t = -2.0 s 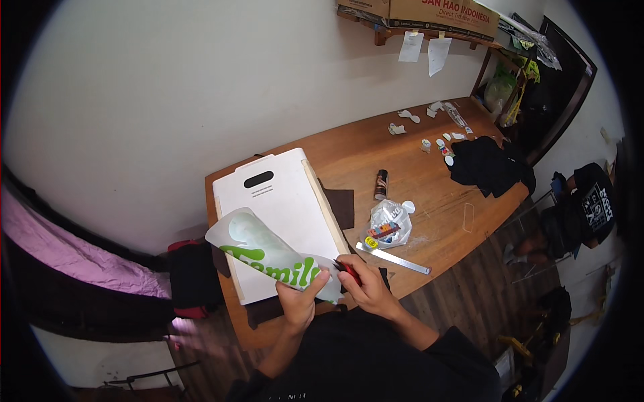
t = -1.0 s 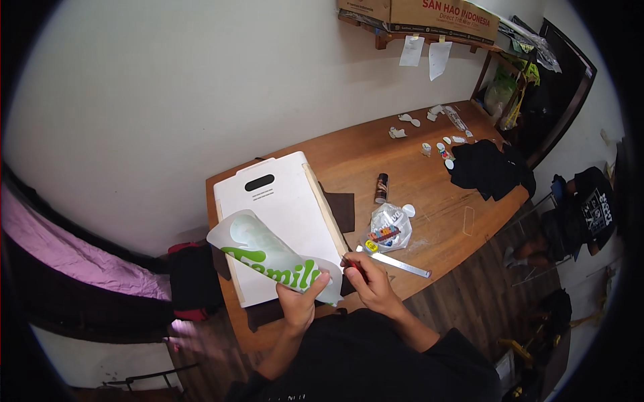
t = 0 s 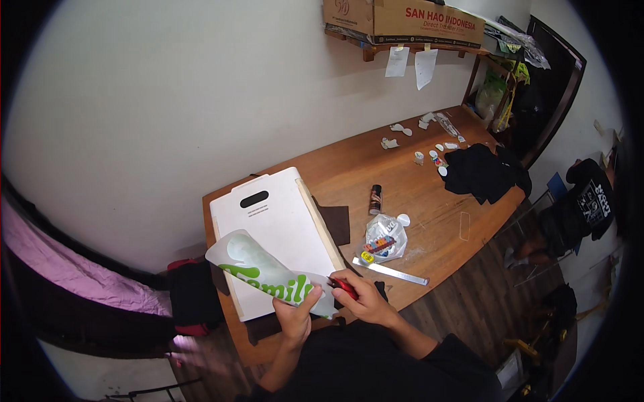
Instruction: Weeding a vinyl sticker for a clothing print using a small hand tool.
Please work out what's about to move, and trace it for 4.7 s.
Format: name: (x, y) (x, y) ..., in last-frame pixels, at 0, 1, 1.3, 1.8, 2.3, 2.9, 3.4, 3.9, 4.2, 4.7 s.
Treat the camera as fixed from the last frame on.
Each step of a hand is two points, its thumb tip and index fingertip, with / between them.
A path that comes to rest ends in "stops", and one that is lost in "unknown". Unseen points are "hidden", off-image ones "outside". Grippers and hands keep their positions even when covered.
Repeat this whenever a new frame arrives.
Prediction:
translucent sheet with green lettering: (271, 279) (271, 279) (274, 282) (292, 289) (315, 290) (332, 289) (299, 300) (284, 297) (286, 293) (283, 288)
small red-handled snips: (343, 286) (344, 290) (347, 292) (363, 294) (386, 290) (398, 284) (375, 286) (365, 295) stops
left hand: (314, 288)/(300, 280) (314, 288)/(300, 279) (318, 291)/(304, 283) (335, 296)/(320, 289) (358, 295)/(344, 288) (373, 291)/(358, 286) (344, 295)/(328, 290) (331, 297)/(315, 291) (334, 297)/(319, 290) (330, 294)/(313, 284)
right hand: (329, 293)/(326, 279) (324, 298)/(326, 280) (328, 299)/(329, 285) (345, 301)/(345, 289) (370, 298)/(368, 284) (382, 289)/(381, 281) (370, 293)/(360, 286) (351, 302)/(348, 287) (350, 302)/(347, 288) (347, 296)/(344, 285)

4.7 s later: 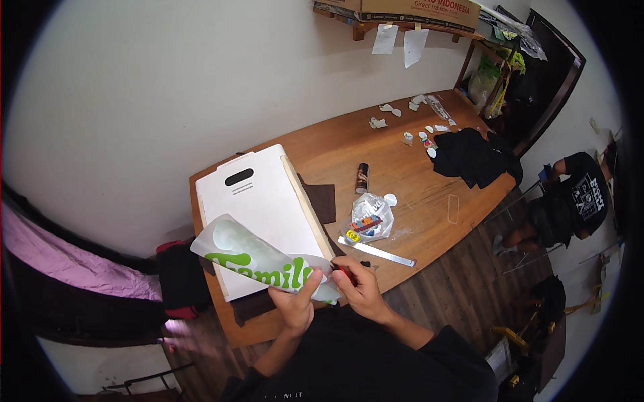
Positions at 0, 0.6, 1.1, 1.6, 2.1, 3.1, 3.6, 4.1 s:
small red-handled snips: (343, 271) (334, 265) (336, 259) (335, 256) (337, 258) stops
left hand: (312, 272)/(294, 261) (304, 266)/(285, 255) (303, 260)/(289, 253) (307, 264)/(284, 246) (307, 266)/(284, 247) (310, 266)/(300, 257) stops
right hand: (328, 274)/(326, 263) (319, 268)/(316, 258) (322, 260)/(319, 254) stops

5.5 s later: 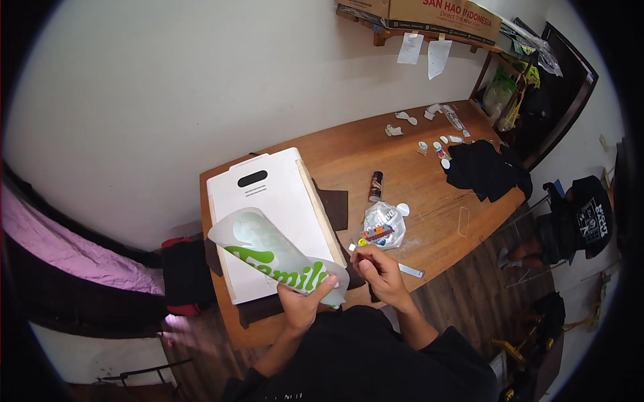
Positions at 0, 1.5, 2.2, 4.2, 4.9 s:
translucent sheet with green lettering: (279, 262) (265, 270) (264, 269) (300, 261) (319, 264)
small red-handled snips: (362, 263) (345, 276) (344, 276) (375, 273) (396, 251)
left hand: (327, 276)/(318, 269) (314, 271)/(295, 261) (314, 271)/(295, 261) (326, 278)/(308, 261) (303, 278)/(284, 261)
right hand: (352, 265)/(347, 256) (330, 276)/(330, 265) (329, 275)/(328, 264) (352, 269)/(353, 262) (375, 257)/(371, 251)

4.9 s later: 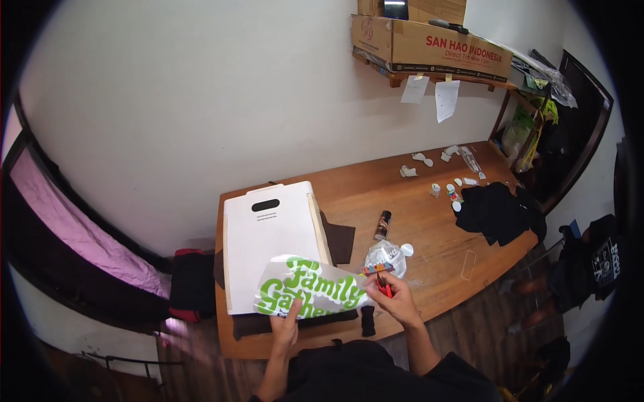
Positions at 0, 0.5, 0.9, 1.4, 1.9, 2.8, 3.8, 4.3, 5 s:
translucent sheet with green lettering: (310, 289) (317, 304) (322, 296) (319, 290) (296, 287) (300, 287) (300, 295) (301, 319) (292, 353)
small red-handled snips: (384, 287) (385, 281) (388, 284) (388, 284) (375, 288) (372, 290) (353, 295) (353, 298) (329, 326)
left hand: (293, 301)/(280, 283) (293, 308)/(281, 298) (297, 309)/(283, 301) (327, 314)/(302, 290) (303, 307)/(284, 286) (303, 310)/(296, 292) (277, 285)/(277, 280) (280, 291)/(282, 288) (305, 328)/(308, 322)
right hand: (363, 290)/(360, 285) (366, 292)/(361, 281) (368, 294)/(366, 284) (368, 291)/(367, 282) (353, 292)/(354, 283) (351, 294)/(357, 277) (329, 295)/(333, 288) (330, 299)/(330, 296) (316, 332)/(314, 317)

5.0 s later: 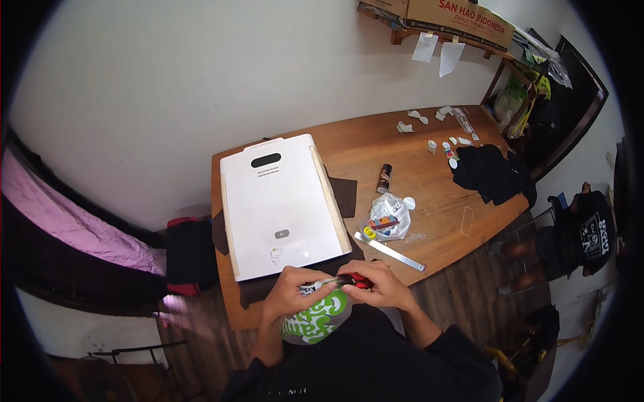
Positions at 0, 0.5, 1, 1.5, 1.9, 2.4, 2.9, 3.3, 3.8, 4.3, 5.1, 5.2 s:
left hand: (327, 285)/(330, 278) (328, 293)/(328, 287) stops

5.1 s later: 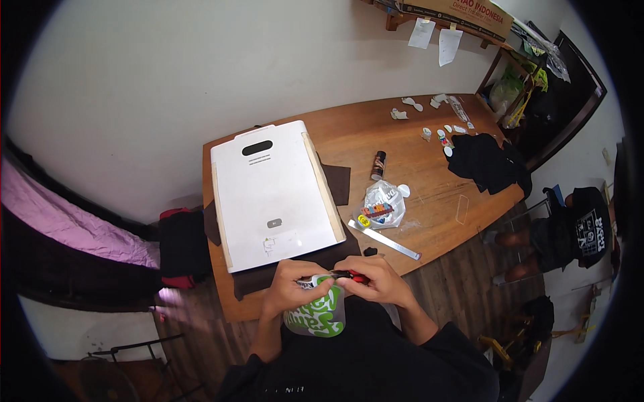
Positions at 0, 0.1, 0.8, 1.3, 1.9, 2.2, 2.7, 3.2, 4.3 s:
translucent sheet with green lettering: (315, 309) (315, 309) (312, 294) (318, 285) (325, 270) (327, 264) (326, 270) (305, 252) (323, 254)
small red-handled snips: (351, 276) (351, 277) (450, 362) (419, 309) (390, 262) (379, 245) (381, 241) (356, 262) (396, 238)
left hand: (326, 280)/(324, 277) (326, 281)/(324, 277) (316, 263)/(315, 261) (320, 250)/(319, 248) (314, 239)/(317, 235) (300, 231)/(302, 226) (312, 263)/(298, 236) (286, 249)/(263, 226) (286, 256)/(270, 215)
right hand: (335, 282)/(333, 267) (336, 283)/(333, 268) (474, 374)/(462, 380) (471, 401)/(450, 397) (434, 341)/(423, 330) (356, 251)/(353, 236) (355, 238)/(355, 234) (329, 265)/(332, 255) (370, 239)/(369, 232)

